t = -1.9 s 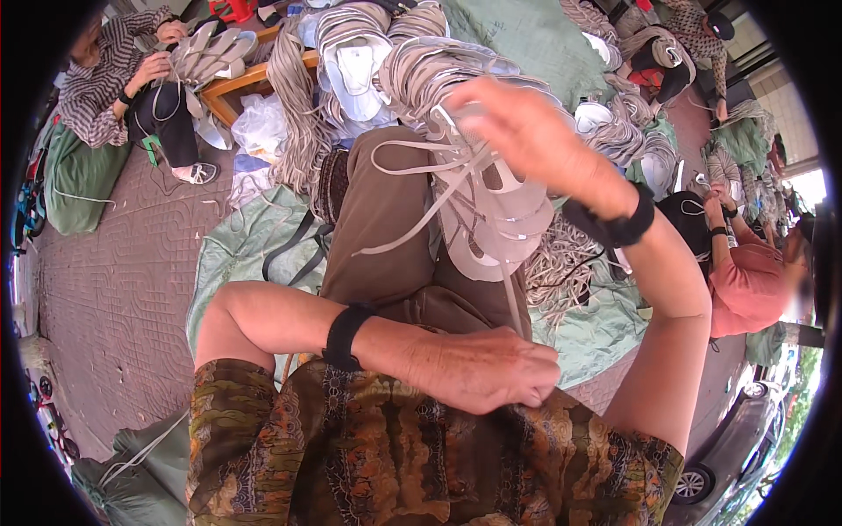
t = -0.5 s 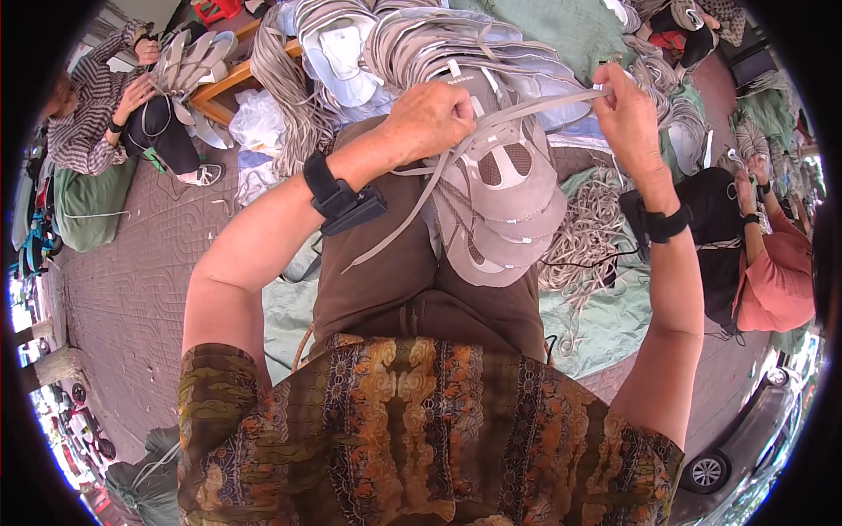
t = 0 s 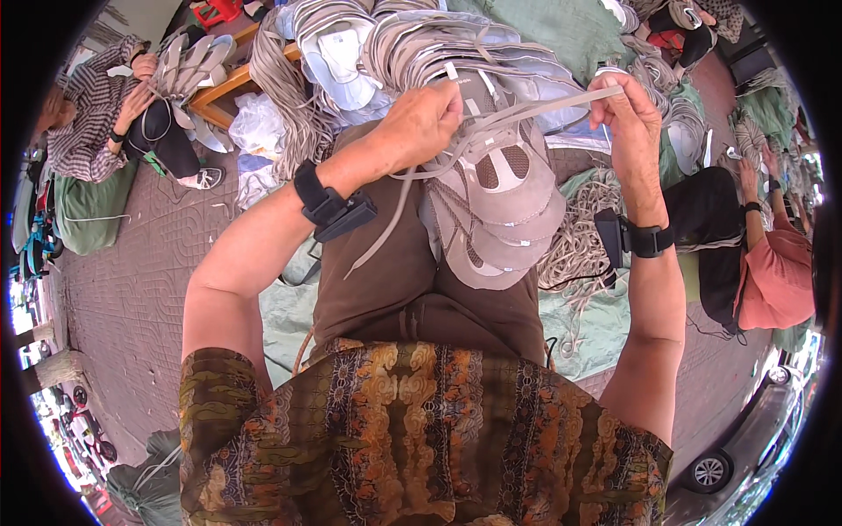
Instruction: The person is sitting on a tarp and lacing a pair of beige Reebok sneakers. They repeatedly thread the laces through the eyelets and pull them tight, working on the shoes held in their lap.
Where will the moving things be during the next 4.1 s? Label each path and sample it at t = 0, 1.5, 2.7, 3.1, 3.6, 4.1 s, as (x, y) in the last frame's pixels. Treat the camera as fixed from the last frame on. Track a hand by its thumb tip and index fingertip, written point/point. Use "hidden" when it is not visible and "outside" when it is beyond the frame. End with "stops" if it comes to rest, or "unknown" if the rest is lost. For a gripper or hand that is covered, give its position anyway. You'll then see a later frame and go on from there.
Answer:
beige flat shoelace: (492, 126) (475, 131) (486, 120) (494, 120) (504, 110) (497, 122)
left hand: (453, 116)/(450, 112) (451, 160)/(442, 155) (450, 136)/(450, 133) (452, 149)/(458, 136) (471, 126)/(455, 126) (469, 125)/(450, 129)
right hand: (606, 81)/(592, 81) (496, 104)/(498, 95) (544, 67)/(537, 60) (682, 39)/(677, 36) (687, 27)/(691, 34) (668, 25)/(668, 30)

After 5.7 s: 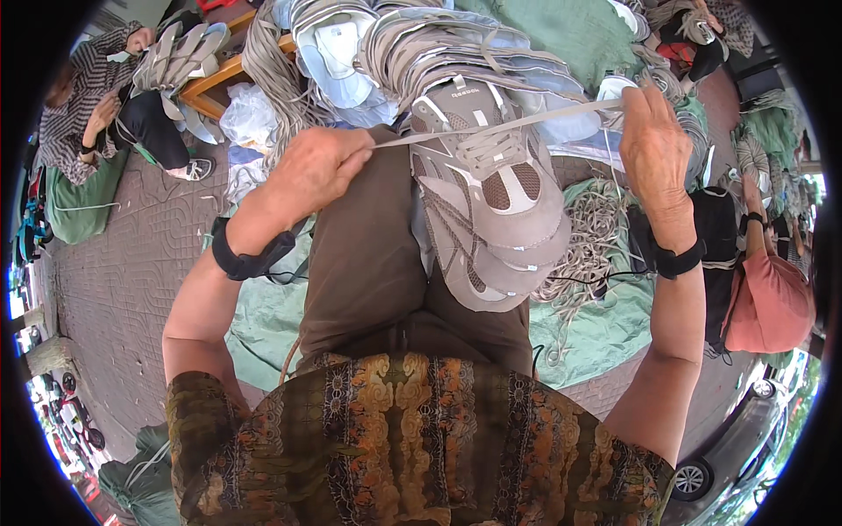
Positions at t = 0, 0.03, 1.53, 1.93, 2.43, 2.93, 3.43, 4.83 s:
stack of beige sneaker uppers: (493, 200) (493, 200) (483, 183) (479, 192) (479, 192) (476, 195) (470, 198) (495, 196)
beige flat shoelace: (487, 134) (487, 134) (521, 143) (485, 141) (465, 130) (451, 137) (443, 142) (481, 145)
left hand: (358, 154)/(363, 143) (354, 152)/(359, 140) (400, 147)/(408, 131) (338, 161)/(346, 156) (233, 193)/(235, 189) (232, 220)/(234, 219) (230, 236)/(232, 235) (249, 204)/(252, 200)
right hand: (636, 114)/(632, 105) (642, 113)/(638, 105) (725, 296)/(726, 289) (695, 292)/(697, 283) (602, 160)/(597, 159) (515, 105)/(511, 103) (505, 110)/(501, 109) (537, 118)/(529, 113)

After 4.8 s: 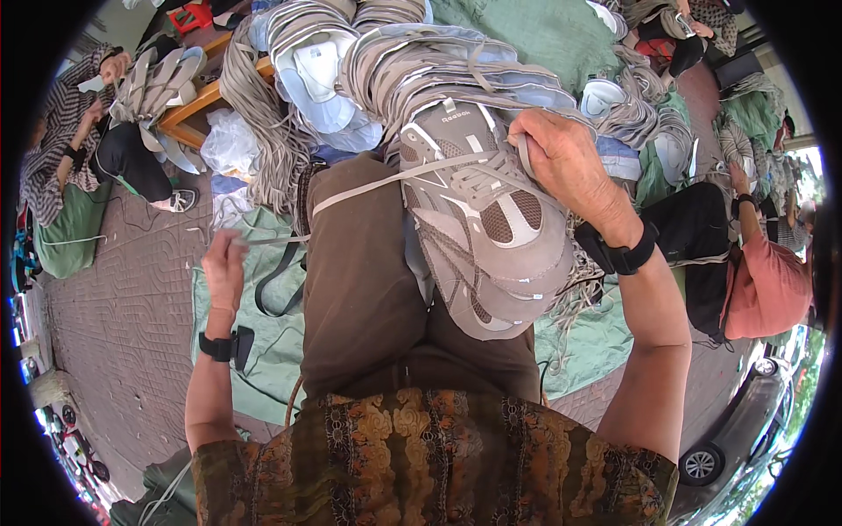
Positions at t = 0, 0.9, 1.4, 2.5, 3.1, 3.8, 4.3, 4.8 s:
stack of beige sneaker uppers: (489, 218) (493, 217) (495, 220) (497, 217) (458, 221) (440, 200) (446, 207) (483, 232)
beige flat shoelace: (474, 168) (477, 167) (475, 173) (479, 171) (457, 168) (430, 158) (442, 162) (471, 183)
left hand: (236, 241)/(239, 237) (415, 164)/(426, 154) (404, 171)/(419, 165) (430, 173)/(441, 163) (405, 163)/(425, 149) (392, 149)/(389, 137) (387, 172)/(403, 152) (420, 195)/(421, 174)
right hand: (531, 138)/(523, 132) (511, 138)/(516, 132) (515, 141)/(519, 135) (518, 137)/(517, 129) (488, 141)/(485, 128) (448, 122)/(436, 117) (460, 129)/(454, 122) (498, 136)/(494, 132)

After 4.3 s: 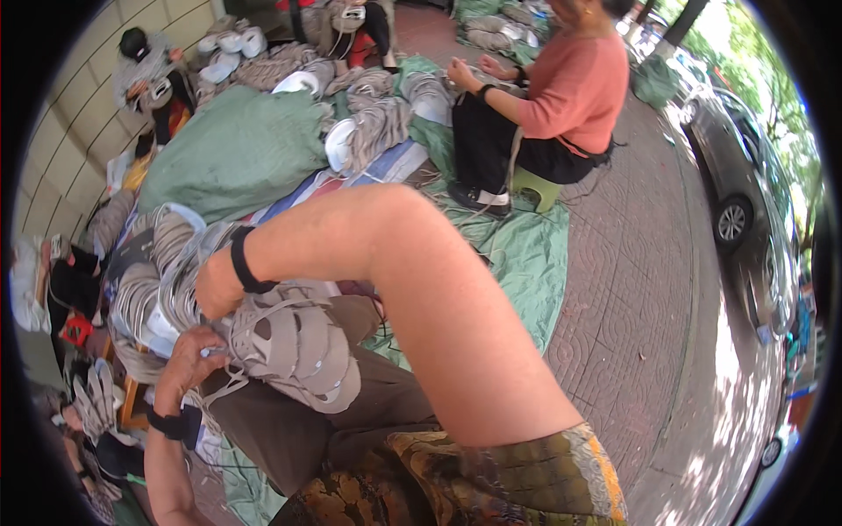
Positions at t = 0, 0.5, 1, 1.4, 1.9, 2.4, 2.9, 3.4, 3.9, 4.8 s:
stack of beige sneaker uppers: (287, 345) (292, 344) (297, 342) (297, 341) (295, 340) (298, 338) (297, 337) (299, 335) (304, 333) (283, 358)
beige flat shoelace: (245, 331) (254, 334) (254, 334) (255, 333) (254, 332) (256, 330) (256, 331) (257, 329) (263, 326) (222, 384)
left hand: (225, 365)/(222, 347) (242, 364)/(234, 352) (236, 350)/(239, 348) (236, 345)/(237, 347) (237, 343)/(238, 345) (236, 343)/(239, 343) (236, 343)/(236, 345) (234, 342)/(238, 345) (242, 335)/(245, 335) (311, 409)/(306, 408)
right hand: (233, 305)/(230, 303) (240, 295)/(239, 294) (238, 290)/(239, 291) (241, 291)/(239, 293) (237, 290)/(234, 296) (243, 286)/(240, 292) (241, 288)/(242, 290) (248, 283)/(245, 290) (245, 292)/(247, 290) (226, 377)/(237, 370)

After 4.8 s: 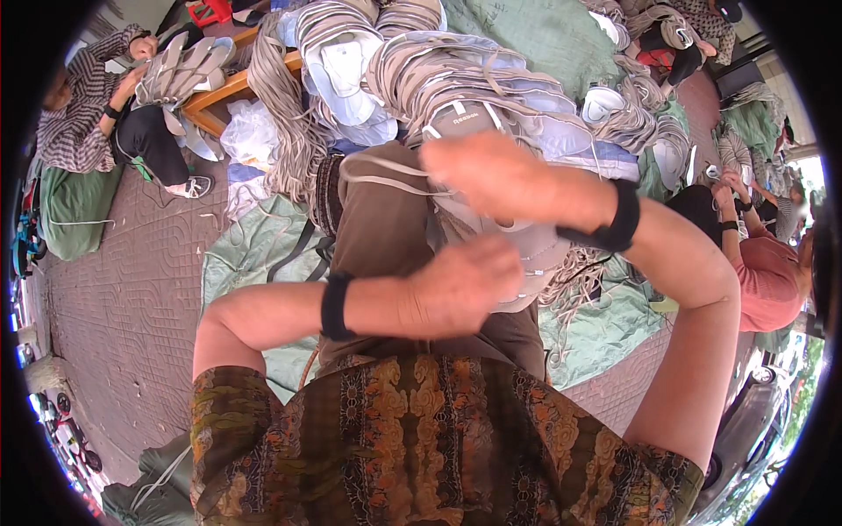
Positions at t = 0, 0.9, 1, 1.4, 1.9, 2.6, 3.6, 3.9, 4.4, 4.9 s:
stack of beige sneaker uppers: (500, 221) (490, 194) (493, 198) (493, 208) (491, 199) (496, 203) (496, 207) (499, 206) stops
beige flat shoelace: (421, 178) (472, 149) (473, 148) (477, 152) (482, 144) (483, 149) (477, 150) (479, 149) (476, 148) (480, 158)
left hand: (493, 291)/(504, 291) outside (471, 36)/(471, 28) (434, 153)/(430, 142) (405, 143)/(419, 127) (325, 159)/(323, 158) (273, 186)/(273, 184) (261, 190)/(261, 188) (260, 215)/(264, 209) (450, 179)/(442, 165)
right hand: (441, 179)/(455, 185) (517, 159)/(524, 153) (525, 157)/(528, 153) (525, 166)/(527, 157) (578, 151)/(573, 138) (554, 119)/(539, 117) (515, 118)/(506, 125) (506, 126)/(497, 126) (508, 137)/(505, 135) (499, 132)/(490, 118)

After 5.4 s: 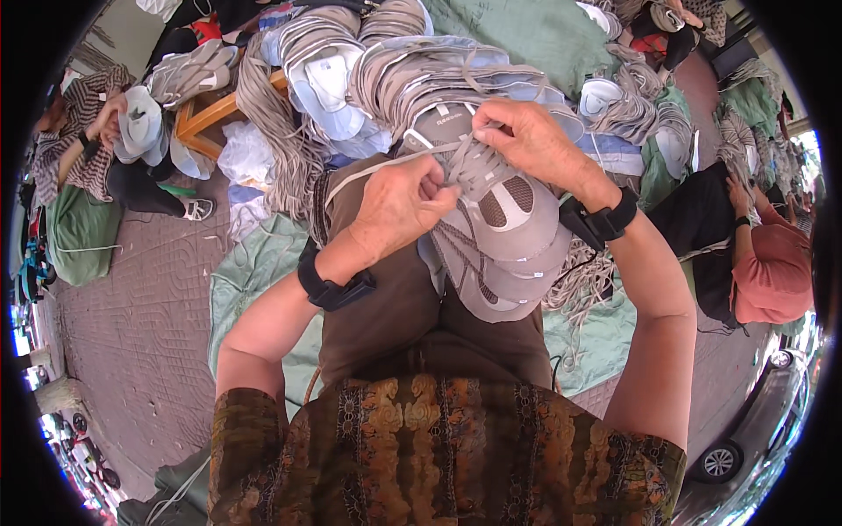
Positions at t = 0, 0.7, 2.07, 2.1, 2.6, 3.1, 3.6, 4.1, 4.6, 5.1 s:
beige flat shoelace: (470, 160) (475, 160) (482, 145) (480, 145) (474, 140) (475, 148) (480, 143) (482, 145) (479, 156) (472, 151)
left hand: (452, 192)/(434, 186) (452, 165)/(442, 158) (438, 176)/(443, 162) (436, 171)/(440, 158) (413, 163)/(436, 141) (424, 167)/(437, 147) (427, 148)/(435, 133) (448, 152)/(453, 141) (386, 158)/(405, 145) (205, 193)/(211, 179)
right hand: (480, 133)/(483, 127) (480, 133)/(484, 130) (601, 68)/(590, 72) (606, 68)/(594, 71) (615, 30)/(620, 36) (609, 36)/(607, 47) (550, 96)/(542, 77) (518, 127)/(516, 118) (606, 193)/(602, 193) (631, 207)/(626, 213)

